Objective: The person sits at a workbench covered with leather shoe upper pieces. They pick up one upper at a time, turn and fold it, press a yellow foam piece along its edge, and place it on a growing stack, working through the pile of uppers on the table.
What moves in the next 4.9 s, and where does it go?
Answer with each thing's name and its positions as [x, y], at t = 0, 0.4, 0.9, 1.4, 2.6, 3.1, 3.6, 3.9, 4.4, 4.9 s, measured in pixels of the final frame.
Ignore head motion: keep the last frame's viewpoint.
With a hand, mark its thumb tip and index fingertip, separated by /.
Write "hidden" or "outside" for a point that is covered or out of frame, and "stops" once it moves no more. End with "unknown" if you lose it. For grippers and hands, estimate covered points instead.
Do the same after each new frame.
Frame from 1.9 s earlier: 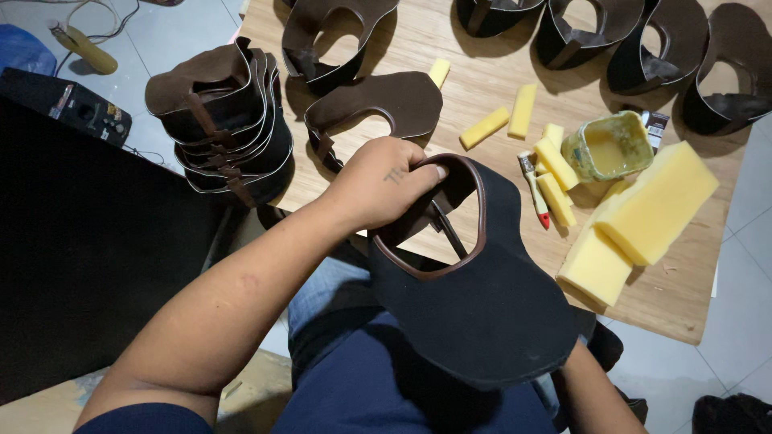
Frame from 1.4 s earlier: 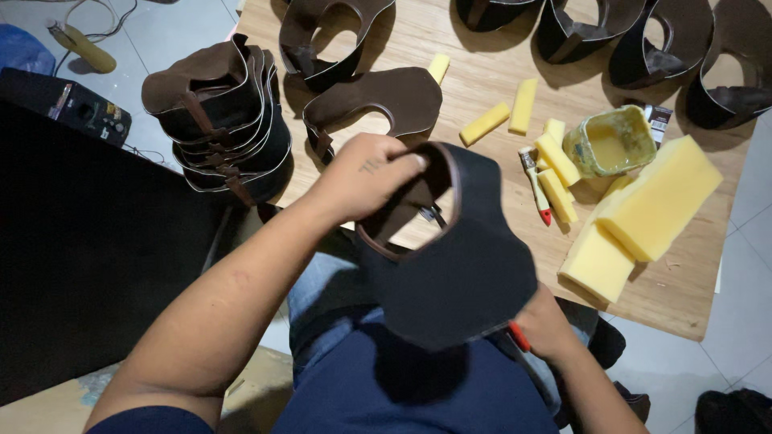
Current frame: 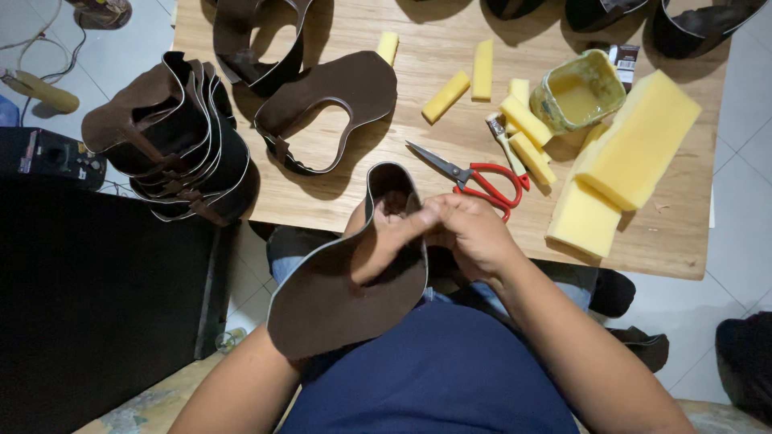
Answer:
black leather shoe upper with brown lining: [353, 271] [359, 279] [357, 299] [356, 300] [329, 235] [361, 206] [305, 293] [293, 314] [314, 290] [322, 288]
left hand: [437, 212]/[431, 207] [428, 236]/[415, 219] [411, 256]/[409, 264] [398, 253]/[394, 247] [391, 204]/[390, 192] [432, 176]/[417, 172] [369, 259]/[366, 259] [350, 263]/[345, 265] [395, 242]/[382, 262] [394, 250]/[391, 271]
right hand: [437, 204]/[425, 212] [442, 208]/[436, 217] [430, 227]/[425, 234] [433, 225]/[429, 233] [412, 209]/[426, 189] [439, 155]/[435, 160] [389, 250]/[393, 251] [403, 252]/[407, 251] [414, 238]/[413, 242] [419, 236]/[423, 239]

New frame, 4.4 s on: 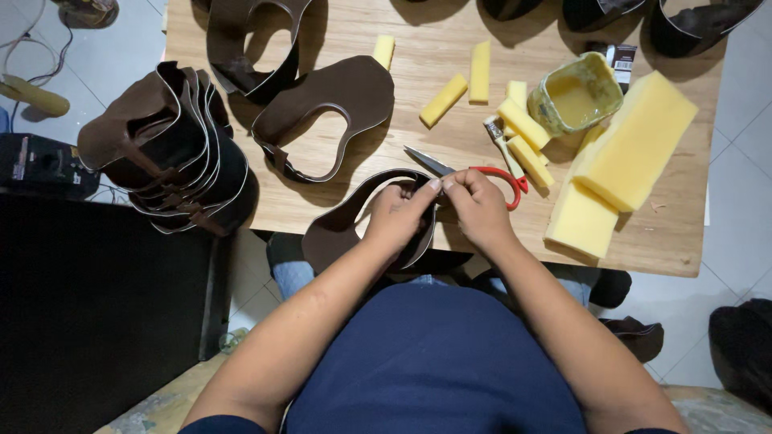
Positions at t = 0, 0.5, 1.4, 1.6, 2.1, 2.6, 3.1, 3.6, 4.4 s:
black leather shoe upper with brown lining: [372, 224] [377, 223] [390, 217] [390, 217] [402, 216] [374, 227] [375, 226] [375, 208] [375, 203]
small yellow foam strip: [523, 123] [523, 123] [523, 123] [523, 123] [523, 123] [523, 123] [523, 123] [526, 112] [435, 181]
left hand: [434, 184]/[421, 203] [431, 194]/[428, 211] [441, 196]/[426, 214] [435, 202]/[413, 227] [440, 213]/[437, 214] [433, 207]/[420, 200] [424, 215]/[419, 195] [414, 191]/[414, 164] [415, 182]/[409, 152]
right hand: [448, 181]/[445, 187] [452, 179]/[454, 183] [446, 196]/[451, 181] [444, 203]/[453, 187] [445, 191]/[452, 174] [443, 185]/[437, 167] [440, 189]/[440, 177] [505, 116]/[518, 95] [439, 173]/[445, 162]

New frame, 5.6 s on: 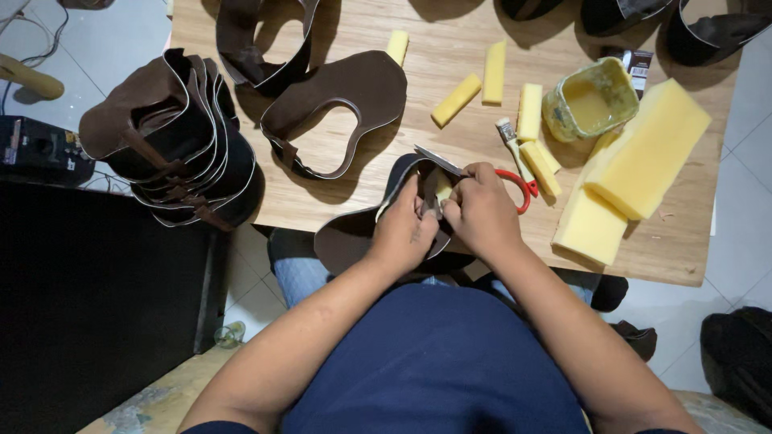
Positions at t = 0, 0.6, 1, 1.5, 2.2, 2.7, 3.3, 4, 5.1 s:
black leather shoe upper with brown lining: [384, 222] [400, 221] [393, 222] [393, 215] [386, 224] [383, 228] [381, 225] [383, 225] [482, 221]
left hand: [431, 215]/[416, 173] [438, 228]/[438, 217] [436, 222]/[422, 250] [433, 219]/[416, 253] [427, 222]/[432, 205] [419, 197]/[416, 195] [419, 204]/[421, 201] [421, 205]/[415, 204] [353, 190]/[359, 173]
right hand: [446, 203]/[457, 199] [452, 198]/[458, 204] [449, 215]/[457, 210] [444, 208]/[472, 176] [440, 219]/[448, 188] [432, 205]/[443, 181] [428, 196]/[433, 188] [429, 194]/[433, 188] [459, 208]/[453, 188]

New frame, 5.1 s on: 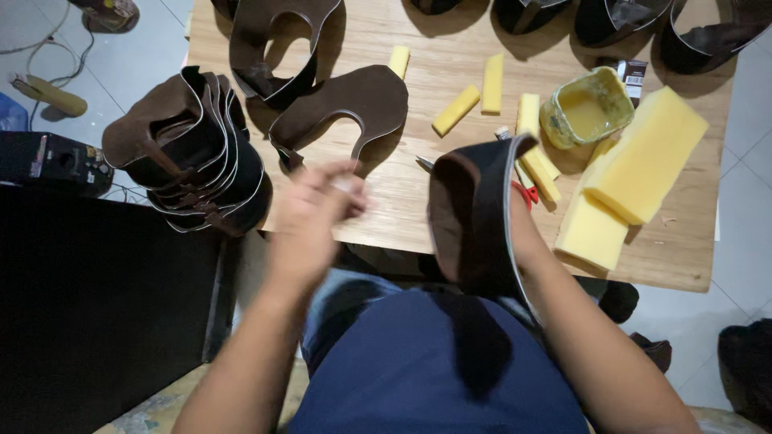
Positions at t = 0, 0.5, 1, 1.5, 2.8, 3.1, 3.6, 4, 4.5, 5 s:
black leather shoe upper with brown lining: [482, 219] [389, 282] [441, 265] [374, 277] [385, 265] [383, 284] [394, 290] [434, 286] [427, 304] [421, 313]
left hand: [353, 185]/[359, 170] [409, 211]/[423, 208] [422, 222]/[432, 211] [419, 212]/[429, 200] [416, 221]/[414, 206] [400, 219]/[405, 232] [410, 219]/[420, 218] [411, 229]/[406, 213] [421, 234]/[411, 212] [421, 224]/[408, 218]
right hand: [459, 207]/[454, 187] [439, 211]/[453, 194] [431, 240]/[422, 217] [433, 226]/[440, 221] [432, 239]/[446, 231] [425, 236]/[439, 230] [431, 234]/[431, 234] [455, 216]/[462, 207] [437, 254]/[447, 242] [432, 246]/[443, 231]

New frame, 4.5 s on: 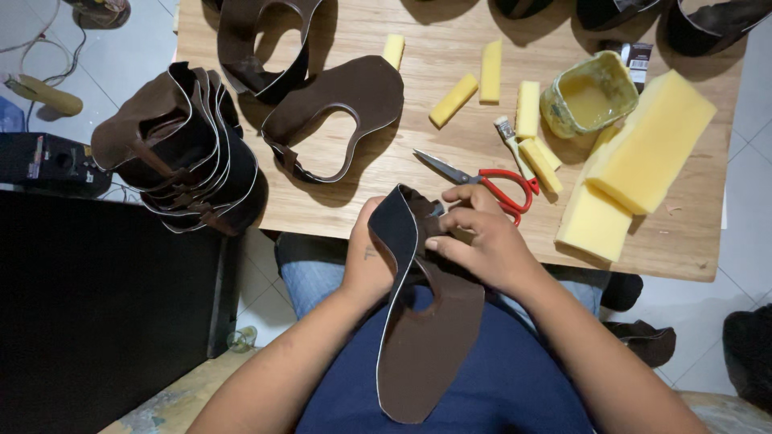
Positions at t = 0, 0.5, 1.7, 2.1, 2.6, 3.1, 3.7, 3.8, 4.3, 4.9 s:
black leather shoe upper with brown lining: [425, 301] [418, 310] [398, 253] [399, 256] [392, 257] [393, 264] [443, 300] [444, 302] [439, 294] [428, 303]
left hand: [417, 230]/[407, 207] [418, 220]/[404, 214] [434, 229]/[423, 218] [427, 240]/[423, 234] [423, 257]/[420, 241] [428, 255]/[423, 248] [437, 231]/[435, 233] [426, 229]/[433, 226] [423, 232]/[421, 231] [423, 226]/[424, 228]
right hand: [434, 250]/[444, 237] [429, 242]/[439, 227] [446, 238]/[432, 223] [436, 226]/[451, 206] [433, 232]/[436, 223] [436, 236]/[439, 229] [445, 235]/[440, 226] [443, 231]/[451, 222] [434, 246]/[451, 231] [434, 247]/[445, 237]

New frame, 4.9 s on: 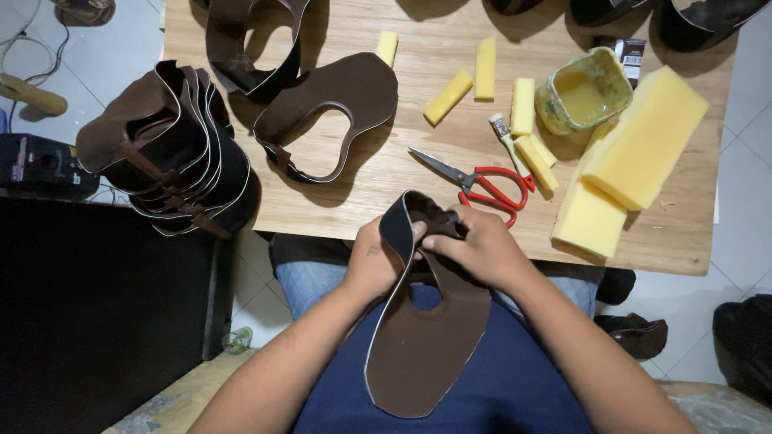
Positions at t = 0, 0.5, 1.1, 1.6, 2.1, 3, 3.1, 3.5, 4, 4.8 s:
black leather shoe upper with brown lining: [427, 304] [436, 297] [435, 295] [437, 295] [438, 296] [467, 221] [508, 182] [506, 218] [579, 288] [424, 320]
left hand: [421, 226]/[422, 228] [420, 226]/[418, 228] [417, 229]/[415, 225] [419, 232]/[417, 225] [422, 233]/[425, 231] [414, 195]/[431, 182] [441, 240]/[442, 204] [444, 245]/[442, 223] [439, 254]/[456, 231] [435, 239]/[431, 228]
right hand: [432, 247]/[443, 236] [436, 236]/[451, 222] [440, 243]/[441, 231] [435, 243]/[441, 230] [439, 228]/[446, 224] [471, 211]/[469, 204] [490, 197]/[485, 193] [478, 230]/[463, 228] [511, 235]/[510, 214] [442, 247]/[447, 239]

